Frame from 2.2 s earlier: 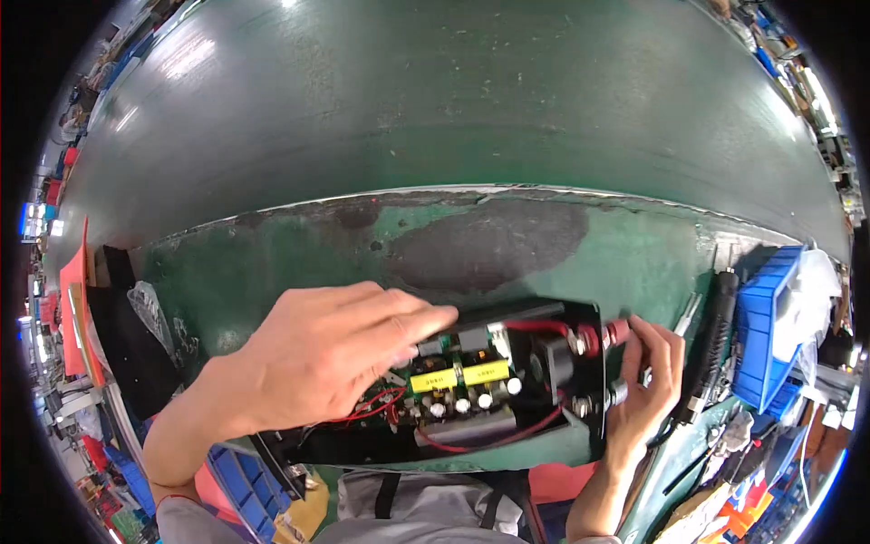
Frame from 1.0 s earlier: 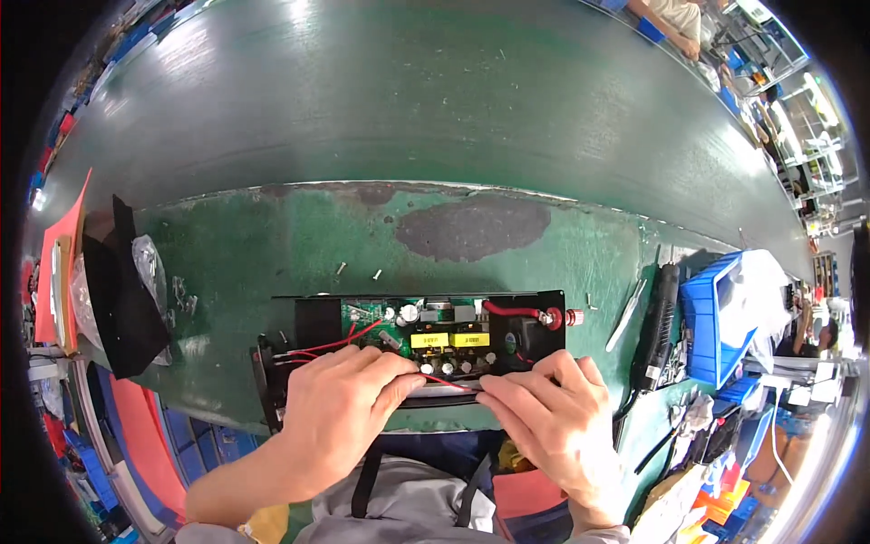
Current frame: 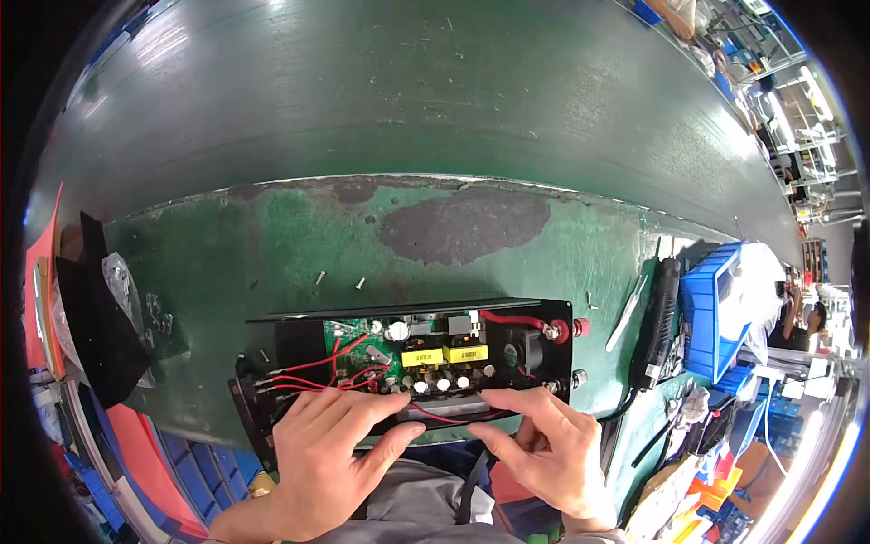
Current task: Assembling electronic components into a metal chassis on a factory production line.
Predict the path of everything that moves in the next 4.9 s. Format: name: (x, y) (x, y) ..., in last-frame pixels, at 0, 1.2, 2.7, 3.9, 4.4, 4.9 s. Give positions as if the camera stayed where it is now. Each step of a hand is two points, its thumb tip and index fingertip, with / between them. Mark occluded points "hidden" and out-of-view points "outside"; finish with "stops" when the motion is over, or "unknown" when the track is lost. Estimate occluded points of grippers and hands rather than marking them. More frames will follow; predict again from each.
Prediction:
black metal chassis: (421, 362) (413, 364) (413, 367) (413, 367) (413, 377) (425, 376)
green circuit board assembly with yellow transformers: (432, 356) (436, 366) (423, 351) (423, 351) (429, 374) (437, 373)
black socket end panel: (252, 415) (245, 404) (246, 413) (246, 413) (274, 383) (277, 365)
grey heatsink block with yellow tape: (449, 407) (442, 431) (430, 387) (433, 431) (426, 445) (435, 444)
left hand: (411, 432)/(395, 402) (402, 443)/(387, 409) (390, 412)/(383, 386) (273, 430)/(261, 415) (296, 399)/(246, 341) (279, 386)/(235, 327)
right hand: (470, 435)/(486, 394) (491, 450)/(469, 435) (463, 380)/(465, 350) (556, 345)/(557, 319) (540, 378)/(535, 371) (518, 390)/(519, 356)

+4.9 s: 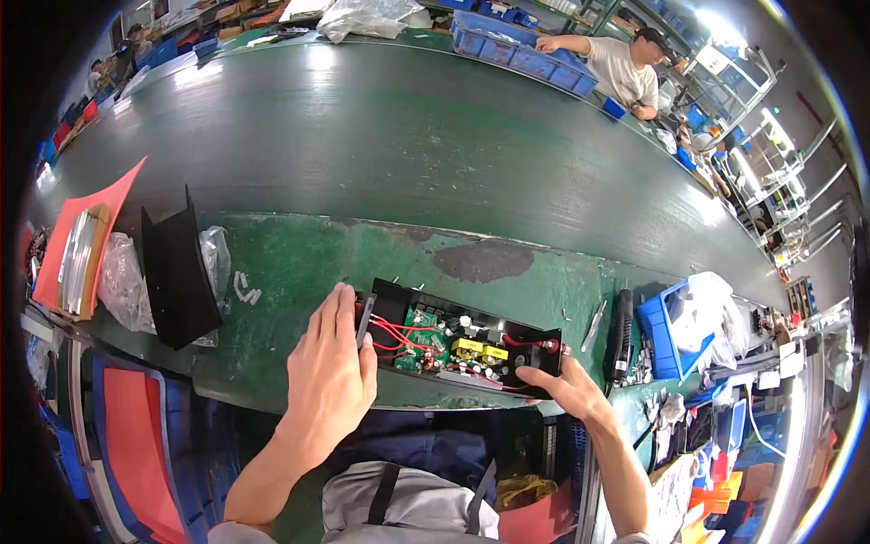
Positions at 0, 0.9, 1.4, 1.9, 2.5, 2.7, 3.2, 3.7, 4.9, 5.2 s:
black metal chassis: (459, 343) (501, 355) (501, 353) (519, 325) (517, 321) (516, 312) (515, 312) (520, 304) (531, 277) (489, 248)
green circuit board assembly with yellow transformers: (465, 348) (514, 374) (520, 379) (511, 336) (515, 313) (510, 304) (490, 310) (496, 310) (534, 298) (499, 278)
black socket end panel: (364, 321) (502, 315) (532, 360) (536, 348) (485, 334) (477, 332) (464, 341) (466, 347) (508, 331) (480, 311)
grey heatsink block with yellow tape: (469, 379) (507, 401) hidden hidden hidden hidden hidden hidden hidden hidden
left hand: (359, 340)/(341, 290) (491, 339)/(495, 285) (471, 333)/(488, 303) (474, 287)/(476, 276) (480, 268)/(484, 268) (485, 256)/(487, 258) (488, 251)/(491, 254) (483, 258)/(490, 261) (469, 240)/(460, 246) (454, 233)/(450, 247)
right hand: (519, 371)/(517, 357) (550, 402)/(548, 400) (574, 401)/(584, 410) (566, 382)/(601, 350) (525, 375)/(518, 347) (510, 364)/(505, 328) (493, 353)/(496, 328) (507, 341)/(506, 323) (532, 322)/(534, 312) (515, 309)/(511, 295)

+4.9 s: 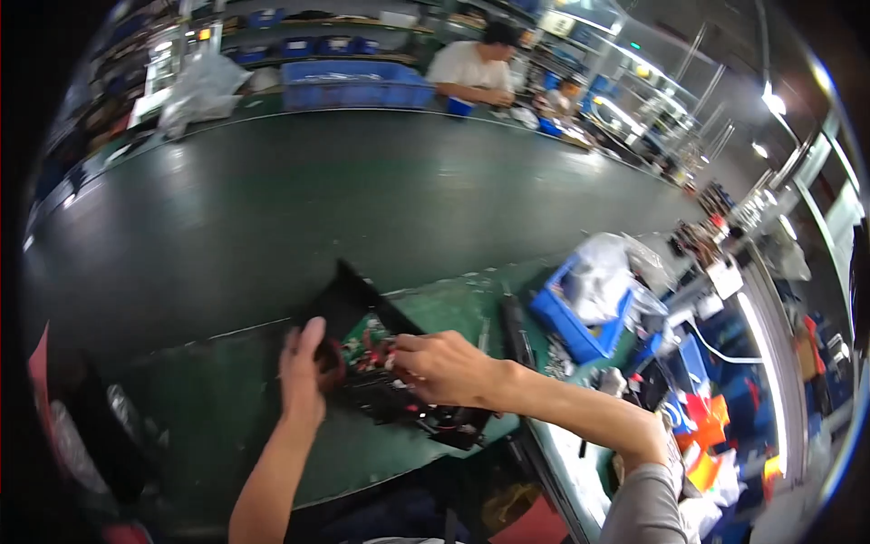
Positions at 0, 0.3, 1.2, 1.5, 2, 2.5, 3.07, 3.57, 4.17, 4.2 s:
black metal chassis: (374, 340) (327, 328) (233, 304) (255, 297) (341, 325) (432, 368) (597, 246) (606, 275) stops
green circuit board assembly with yellow transformers: (387, 358) (347, 351) (373, 367) (375, 374) (377, 378) (379, 383) (379, 383) (379, 383) (374, 370) (371, 372)
black socket end panel: (381, 396) (347, 386) (374, 406) (365, 407) (355, 417) stops
left hand: (307, 323)/(309, 327) (293, 321)/(302, 330) (167, 308)/(192, 302) (180, 299)/(213, 292) (266, 316)/(292, 304) (343, 338)/(342, 372) (305, 399)/(311, 384) (95, 458)/(88, 448) (89, 449)/(76, 445) (90, 451)/(77, 447)
right hand: (401, 378)/(398, 368) (379, 371)/(369, 360) (396, 378)/(382, 370) (399, 364)/(390, 349) (437, 377)/(415, 346) (512, 423)/(507, 378) (634, 298)/(630, 266) (606, 312)/(605, 286) (422, 381)/(416, 358) (417, 382)/(409, 357)

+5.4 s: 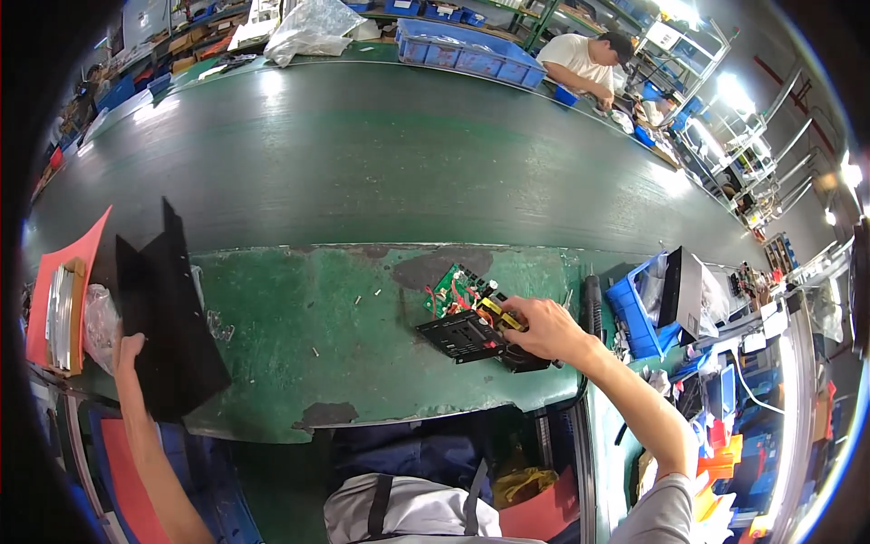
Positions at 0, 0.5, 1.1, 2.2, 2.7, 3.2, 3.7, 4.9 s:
black metal chassis: (169, 316) (327, 364) (447, 329) (461, 317) stops
green circuit board assembly with yellow transformers: (481, 307) (503, 294) (559, 276) (561, 316) (574, 307) (594, 305) (586, 362) (544, 400)
black socket end panel: (462, 337) (481, 320) (532, 291) (504, 305) (497, 302) (513, 296) (522, 315) (558, 342)
grey heatsink block with yellow tape: hidden hidden hidden hidden hidden (521, 332) (498, 362) (535, 421)
left hand: (127, 336)/(130, 319) (289, 387)/(278, 339) (439, 353)/(403, 323) (503, 318)/(476, 267) (512, 333)/(481, 319) (520, 328)/(498, 288) (501, 360)/(474, 316) (536, 443)/(550, 412)
right hand: (503, 332)/(502, 309) (526, 323)/(527, 300) (578, 312)/(569, 290) (567, 343)/(571, 322) (573, 335)/(575, 314) (589, 341)/(589, 317) (575, 401)/(584, 377) (542, 445)/(545, 426)

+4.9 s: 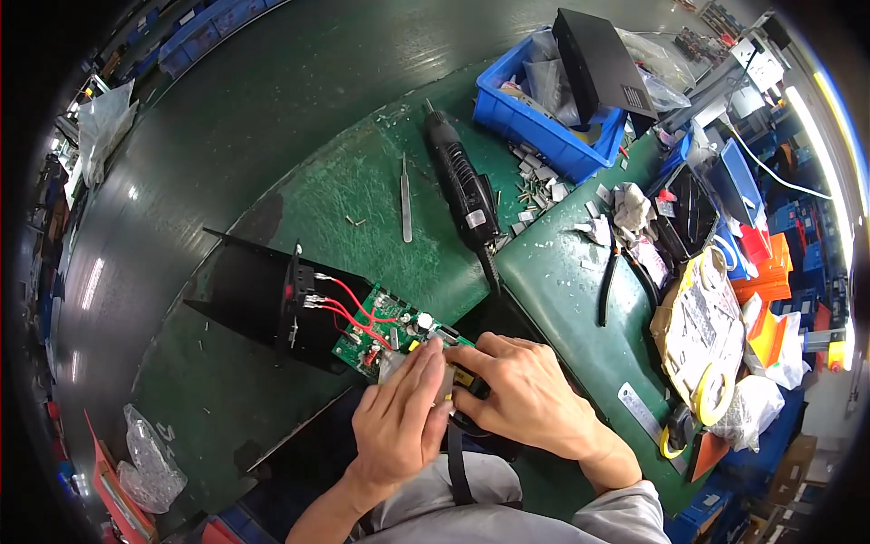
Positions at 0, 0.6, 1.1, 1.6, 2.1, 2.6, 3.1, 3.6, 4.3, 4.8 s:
green circuit board assembly with yellow transformers: (408, 343) (408, 352) (419, 348) (459, 360) (425, 358) (419, 380) (417, 376) (419, 370) (416, 369) (411, 367)
black socket end panel: (294, 299) (294, 299) (301, 295) (336, 356) (306, 334) (311, 358) (319, 356) stops
grey heatsink block with yellow tape: (415, 375) (429, 385) (436, 383) (478, 394) (444, 395) (428, 419) (428, 413) (433, 410) (433, 409) (423, 408)
left hand: (440, 399)/(427, 354) (245, 387)/(211, 356) (274, 322)/(287, 270) (375, 413)/(327, 305) (328, 412)/(278, 293) (316, 440)/(253, 314) (316, 431)/(261, 312) (304, 431)/(268, 309) (318, 427)/(260, 303) (331, 417)/(276, 308)
right hand: (457, 392)/(454, 360) (471, 393)/(457, 358) (480, 390)/(465, 354) (499, 400)/(487, 367) (480, 396)/(468, 364) (475, 420)/(451, 386) (470, 416)/(452, 382) (471, 413)/(455, 376) (474, 413)/(456, 376) (473, 414)/(449, 377)

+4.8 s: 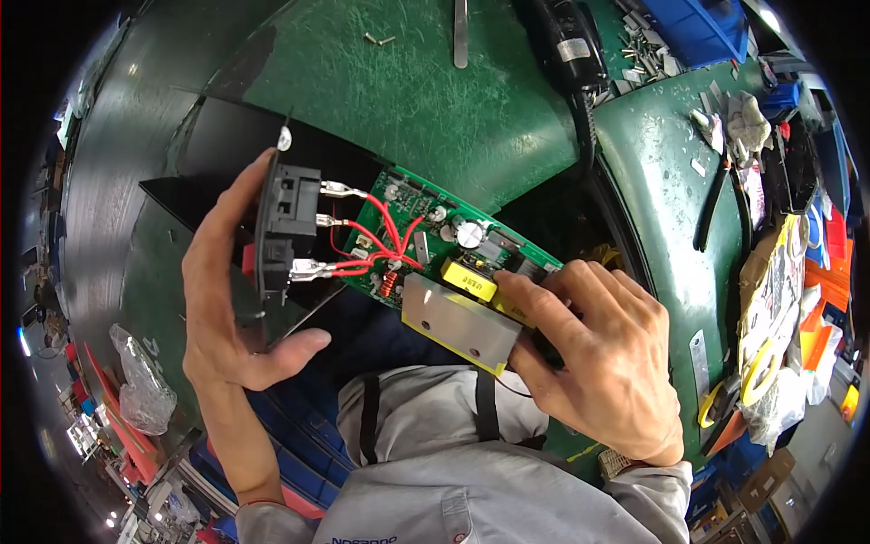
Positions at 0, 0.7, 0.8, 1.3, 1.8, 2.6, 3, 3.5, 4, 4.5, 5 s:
black metal chassis: (258, 190) (258, 190) (258, 190) (258, 190) (276, 153) (279, 144) (287, 145) (288, 154) (309, 182) (352, 261) (346, 252)
green circuit board assembly with yellow transformers: (449, 258) (406, 232) (395, 223) (356, 194) (362, 191) (391, 193) (377, 183) (344, 158) (349, 164) (331, 220) (331, 220)
black socket end panel: (280, 231) (271, 218) (245, 207) (172, 170) (191, 158) (236, 147) (211, 149) (162, 165) (171, 229) (234, 322) (237, 313)
grey heatsink block with yellow tape: (459, 324) (398, 293) (386, 283) (348, 244) (350, 230) (378, 226) (342, 194) (281, 163) (289, 167) (263, 207) (258, 211)
left hand: (318, 336)/(249, 167) (280, 295)/(225, 144) (256, 275)/(204, 143) (176, 264)/(137, 164) (161, 171)/(153, 154) (155, 173)/(148, 147) (161, 182)/(153, 160) (153, 196)/(150, 172) (178, 285)/(185, 265) (248, 353)/(224, 341) (241, 351)/(226, 345)
right hand: (529, 341)/(507, 283) (466, 305)/(446, 239) (453, 297)/(432, 234) (400, 261)/(386, 201) (414, 244)/(403, 193) (582, 274)/(563, 224) (492, 265)/(509, 215) (441, 190)/(461, 137) (463, 89)/(460, 51) (375, 55)/outside (255, 199)/(238, 159)

